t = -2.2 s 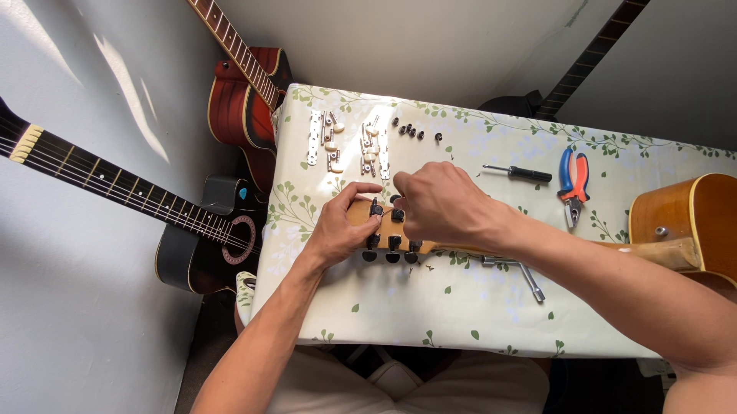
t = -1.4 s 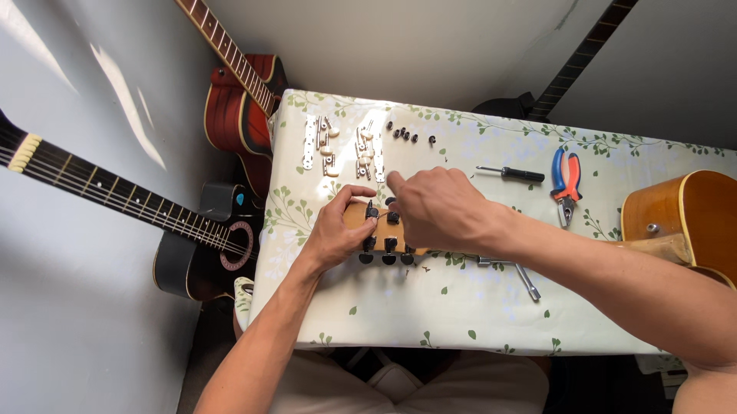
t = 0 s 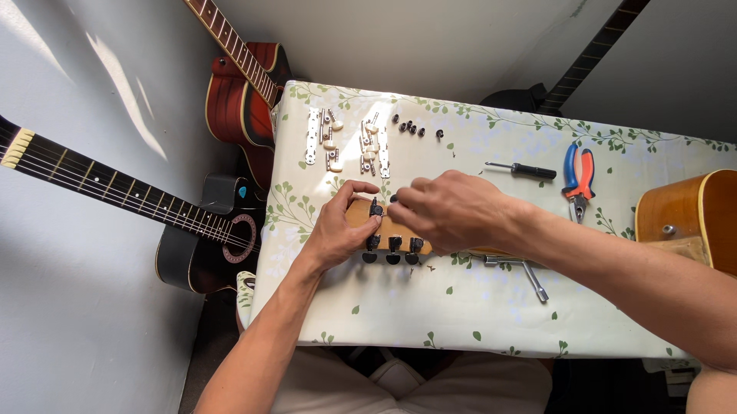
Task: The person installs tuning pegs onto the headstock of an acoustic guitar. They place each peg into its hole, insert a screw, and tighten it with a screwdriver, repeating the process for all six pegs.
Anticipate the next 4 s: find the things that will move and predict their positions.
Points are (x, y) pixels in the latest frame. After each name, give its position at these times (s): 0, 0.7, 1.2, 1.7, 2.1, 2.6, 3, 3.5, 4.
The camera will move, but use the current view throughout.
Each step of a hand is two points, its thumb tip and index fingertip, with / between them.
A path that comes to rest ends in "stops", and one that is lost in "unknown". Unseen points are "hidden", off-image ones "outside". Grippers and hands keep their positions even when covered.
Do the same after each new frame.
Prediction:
right hand: (432, 222)/(410, 214) (435, 218)/(417, 211) (421, 210)/(421, 206) (429, 227)/(413, 218) (418, 226)/(411, 217) (436, 217)/(424, 216) (426, 227)/(410, 221) (406, 214)/(413, 211) (419, 219)/(418, 214)

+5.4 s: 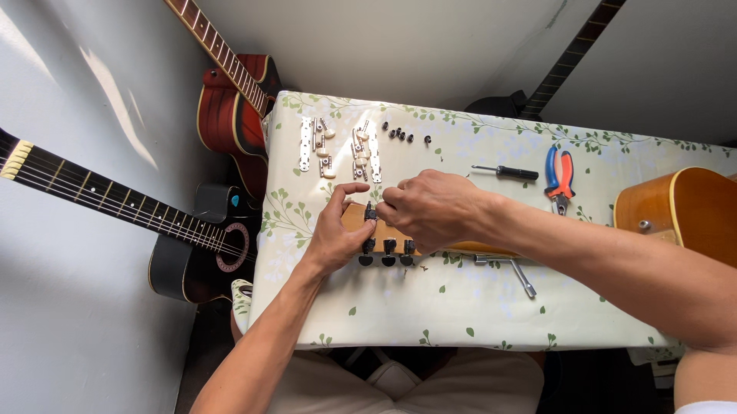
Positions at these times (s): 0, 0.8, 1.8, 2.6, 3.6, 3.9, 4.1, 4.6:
right hand: (421, 225)/(404, 215) (415, 214)/(404, 202) (421, 220)/(403, 213) (413, 230)/(402, 217) (489, 182)/(478, 192) (487, 185)/(477, 194) stops

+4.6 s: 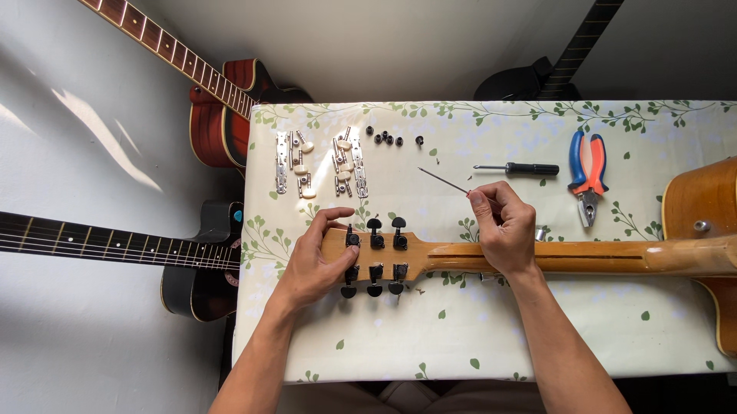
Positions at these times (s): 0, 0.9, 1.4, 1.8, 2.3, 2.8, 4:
thin red-handled screwdriver: (451, 184) (450, 186) (450, 186) (451, 185) (450, 186) (448, 189) (554, 224)
right hand: (477, 193)/(468, 204) (476, 194)/(467, 203) (476, 191)/(466, 203) (475, 192)/(465, 203) (474, 193)/(466, 203) (471, 195)/(465, 207) (569, 231)/(569, 223)

